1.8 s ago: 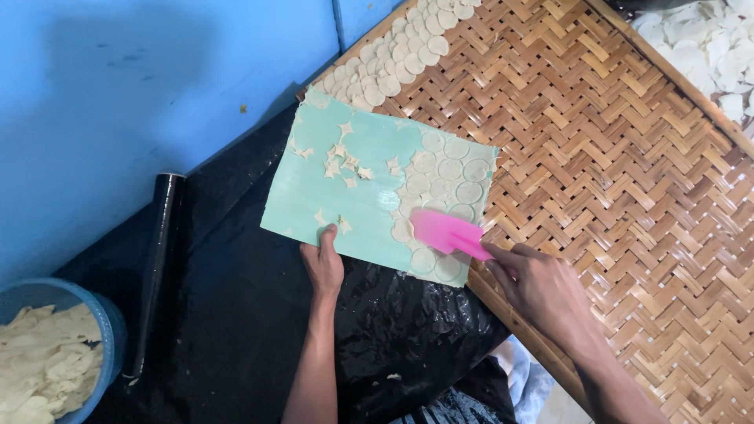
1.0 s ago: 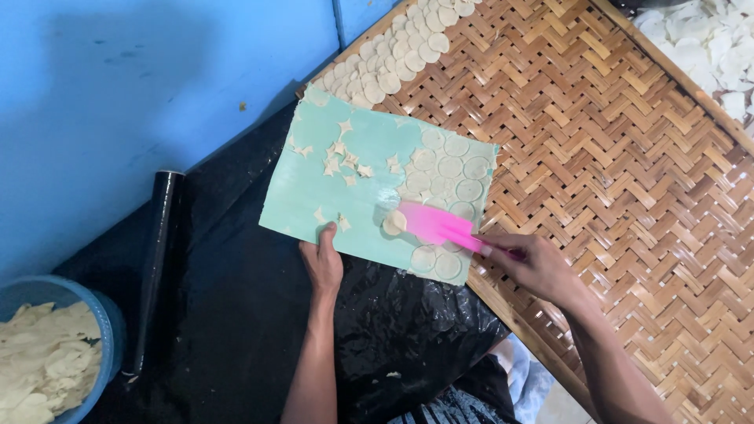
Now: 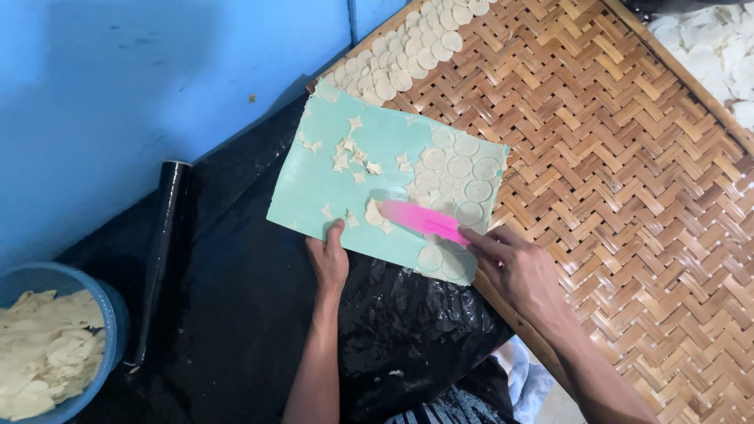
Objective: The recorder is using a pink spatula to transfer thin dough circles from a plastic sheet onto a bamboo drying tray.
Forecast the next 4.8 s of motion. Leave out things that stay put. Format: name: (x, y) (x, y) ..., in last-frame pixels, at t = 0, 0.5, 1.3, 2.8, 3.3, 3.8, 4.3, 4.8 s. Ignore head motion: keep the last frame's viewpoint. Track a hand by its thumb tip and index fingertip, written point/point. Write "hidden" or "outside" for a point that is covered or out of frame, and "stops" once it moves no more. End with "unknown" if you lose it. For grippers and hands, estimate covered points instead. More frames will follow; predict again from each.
pink spatula: (426, 220) (434, 222) (428, 224) (420, 218) (522, 90) outside outside (572, 106)
mint green plastic sheet: (388, 186) (388, 187) (388, 186) (391, 186) (390, 190) (394, 195) (394, 197) (389, 223)
thin dough circle: (376, 212) (376, 212) (376, 213) (374, 209) (487, 63) outside outside outside
left hand: (338, 222)/(345, 220) (336, 223)/(345, 221) (337, 222)/(345, 218) (339, 222)/(345, 217) (340, 226)/(345, 225) (344, 227)/(347, 226) (345, 230)/(349, 230) (347, 277)/(338, 253)
right hand: (474, 258)/(463, 232) (490, 258)/(469, 232) (479, 261)/(466, 234) (461, 247)/(454, 229) (546, 136)/(545, 123) (590, 13)/(596, 7) (607, 15)/outside (589, 172)/(595, 148)

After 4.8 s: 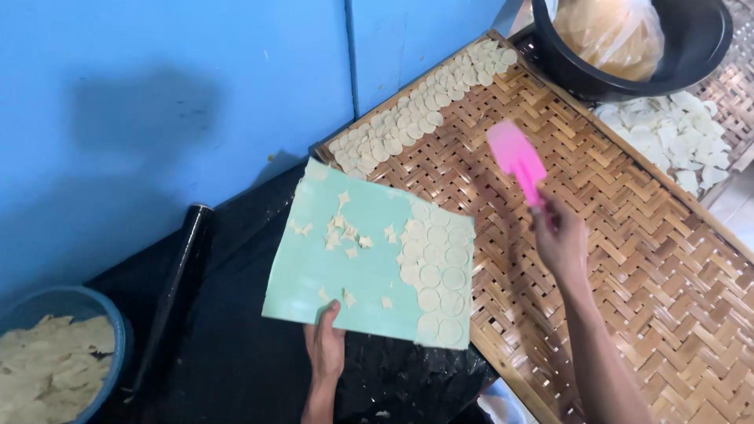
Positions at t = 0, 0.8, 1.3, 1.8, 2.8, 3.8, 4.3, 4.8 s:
pink spatula: (517, 158) (471, 345) (462, 336) (464, 300) (459, 296) (453, 301) (467, 293) (460, 298)
mint green plastic sheet: (372, 257) (358, 329) (337, 309) (334, 304) (338, 299) stops
thin dough circle: (428, 326) (440, 359) (421, 317) (421, 293) (422, 287) stops
thin dough circle: (429, 299) (433, 313) (410, 284) (410, 273) stops
left hand: (334, 305)/(327, 285) (341, 397)/(335, 366) (341, 370)/(342, 344) (366, 360)/(375, 343) (373, 356)/(388, 343) stops
right hand: (537, 209)/(540, 190) (510, 405)/(514, 376) (500, 392)/(500, 366) (496, 349)/(497, 329) (495, 335)/(492, 315) (500, 342)/(492, 315) (506, 336)/(501, 314) (498, 335)/(492, 319)

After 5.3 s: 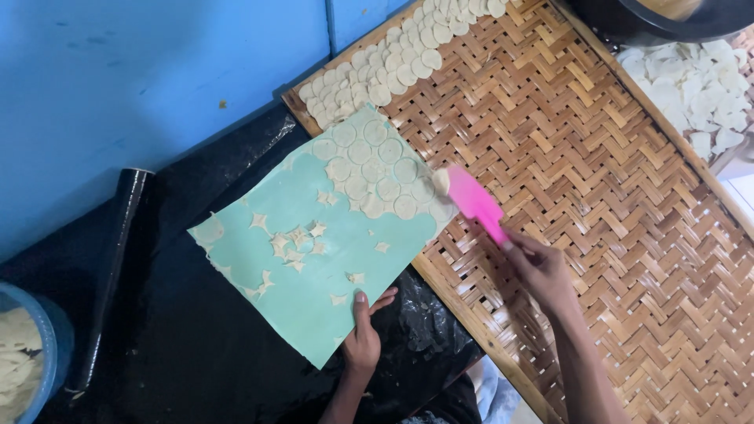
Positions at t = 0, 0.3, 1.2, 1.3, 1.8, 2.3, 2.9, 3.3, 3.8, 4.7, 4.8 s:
pink spatula: (475, 200) (477, 99) (472, 73) (475, 67) (455, 181) (456, 220) (451, 221) (446, 223) (446, 223) (463, 190) (475, 159)
thin dough circle: (441, 180) (448, 74) (454, 53) (458, 45) (458, 45) hidden hidden hidden hidden hidden hidden
thin dough circle: (405, 207) (405, 207) (405, 207) (405, 207) (405, 207) (405, 207) (407, 210) (406, 209) (406, 209) (433, 167) (445, 136)
right hand: (506, 251)/(501, 236) (497, 141)/(498, 129) (490, 110)/(494, 93) (492, 106)/(497, 87) (490, 228)/(493, 208) (486, 269)/(487, 250) (483, 266)/(482, 248) (480, 261)/(478, 243) (478, 266)/(471, 252) (487, 242)/(483, 227) (496, 205)/(496, 190)

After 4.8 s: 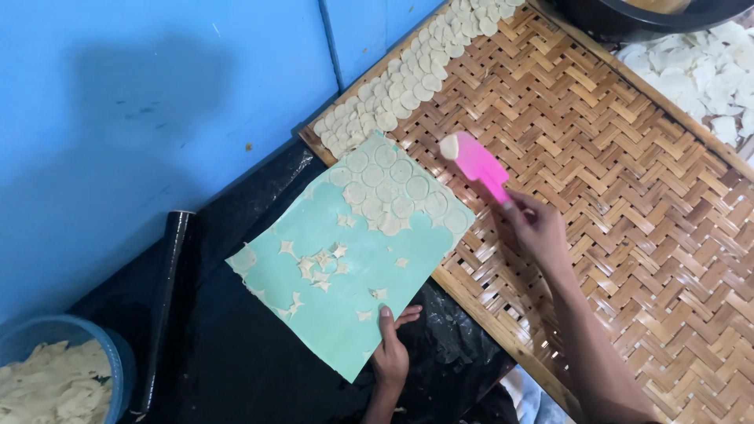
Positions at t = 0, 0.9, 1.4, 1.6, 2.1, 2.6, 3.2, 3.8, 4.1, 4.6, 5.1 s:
pink spatula: (481, 164) (471, 78) (480, 97) (455, 184) (437, 224) (430, 226) (431, 230) (481, 137) (490, 80) (492, 77) (504, 80)
thin dough circle: (449, 146) (446, 66) (444, 63) hidden hidden hidden hidden hidden hidden hidden hidden
thin dough circle: (402, 207) (402, 207) (402, 207) (402, 207) (402, 207) (391, 223) (389, 221) (449, 118) (462, 58) stops
right hand: (508, 207)/(507, 191) (492, 113)/(496, 97) (506, 142)/(507, 122) (495, 221)/(494, 203) (473, 260)/(472, 240) (468, 260)/(466, 245) (470, 263)/(464, 248) (505, 180)/(506, 167) (507, 116)/(511, 108) (508, 110)/(512, 93) (525, 132)/(527, 106)

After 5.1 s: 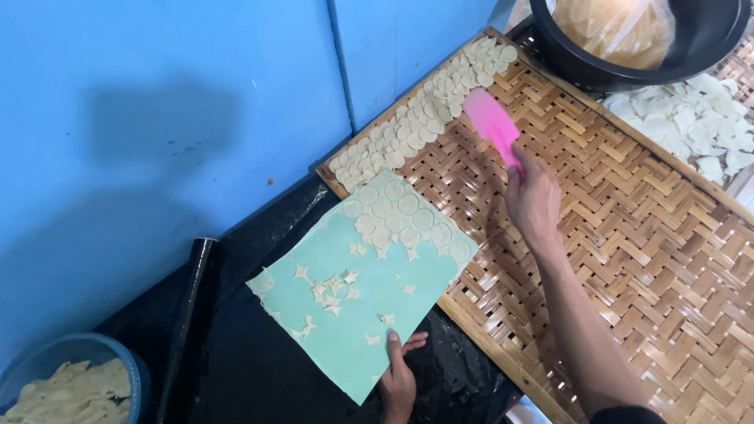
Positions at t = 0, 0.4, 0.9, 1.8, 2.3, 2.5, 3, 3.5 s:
pink spatula: (494, 124) (484, 206) (466, 233) (451, 233) (493, 139) (492, 120) (484, 115) (485, 168)
thin dough circle: (424, 219) (424, 219) (424, 219) (417, 220) (468, 120) (468, 102) (461, 102) (460, 104)
right hand: (515, 169)/(516, 146) (512, 248)/(513, 231) (497, 269)/(497, 251) (485, 265)/(482, 251) (509, 176)/(512, 163) (505, 153)/(510, 143) (497, 149)/(502, 128) (519, 214)/(519, 193)

